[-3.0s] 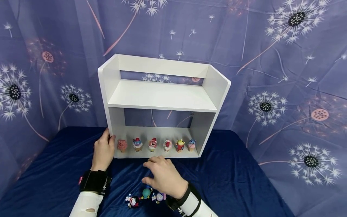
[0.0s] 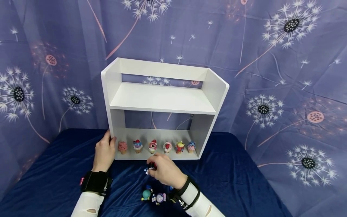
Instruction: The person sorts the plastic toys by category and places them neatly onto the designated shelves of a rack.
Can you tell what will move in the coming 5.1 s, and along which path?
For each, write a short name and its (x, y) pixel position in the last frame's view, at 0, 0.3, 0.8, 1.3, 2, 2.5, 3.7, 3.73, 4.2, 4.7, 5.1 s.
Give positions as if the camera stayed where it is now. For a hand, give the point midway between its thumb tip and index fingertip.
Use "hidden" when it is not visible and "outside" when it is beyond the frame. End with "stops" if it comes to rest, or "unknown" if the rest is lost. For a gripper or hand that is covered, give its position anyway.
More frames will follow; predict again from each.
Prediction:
figurine with black and pink hat: (151, 168) (155, 159) (151, 150) (145, 111) (125, 93) (121, 95) stops
right hand: (149, 168) (153, 160) (151, 150) (143, 113) (128, 94) (126, 93) (121, 94) (121, 94) (119, 92) (126, 88) (138, 100)

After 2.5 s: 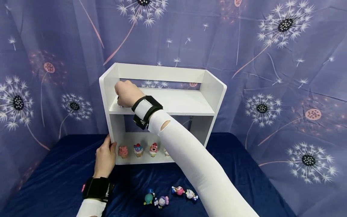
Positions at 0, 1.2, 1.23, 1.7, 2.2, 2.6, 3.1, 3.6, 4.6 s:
right hand: (124, 97) (120, 98) (120, 98) (117, 96) (124, 92) (137, 104) (151, 139) (165, 161) (178, 186)

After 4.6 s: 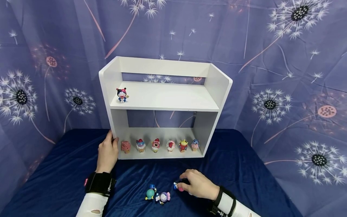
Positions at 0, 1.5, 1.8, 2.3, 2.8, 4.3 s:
figurine with pink hat: (179, 187) (180, 181) (180, 180) (180, 165) (176, 139) (138, 93)
right hand: (180, 182) (179, 182) (180, 180) (178, 165) (174, 139) (139, 93)

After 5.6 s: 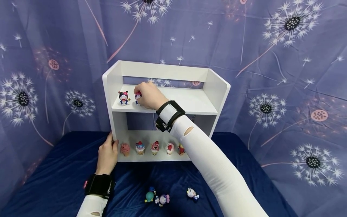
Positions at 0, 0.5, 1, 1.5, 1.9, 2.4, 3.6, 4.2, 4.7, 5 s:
right hand: (139, 97) (138, 97) (132, 94) (137, 92) (146, 100) (161, 128) (187, 194) (189, 196) (192, 194) (190, 193)

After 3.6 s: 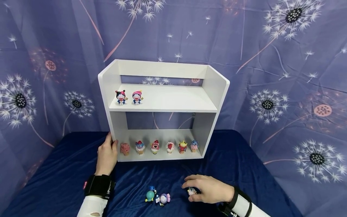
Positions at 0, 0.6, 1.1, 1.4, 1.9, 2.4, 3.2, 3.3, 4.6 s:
figurine with white horned hat: (192, 192) (193, 192) (195, 191) (194, 192) (195, 191) (194, 192) (194, 179) (195, 178) (167, 115)
right hand: (187, 193) (189, 195) (193, 193) (190, 192) (191, 191) (189, 192) (192, 179) (192, 177) (163, 115)

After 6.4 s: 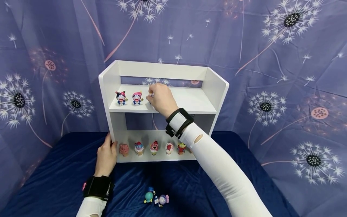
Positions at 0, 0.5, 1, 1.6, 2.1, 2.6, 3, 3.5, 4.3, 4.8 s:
figurine with purple hat: (162, 200) (162, 200) (162, 200) (162, 200) (162, 200) (162, 200) (162, 200) (162, 200) (162, 199) (163, 190)
right hand: (150, 96) (150, 95) (148, 92) (158, 88) (174, 118) (172, 152) (164, 171) (161, 190) (162, 202) (164, 193)

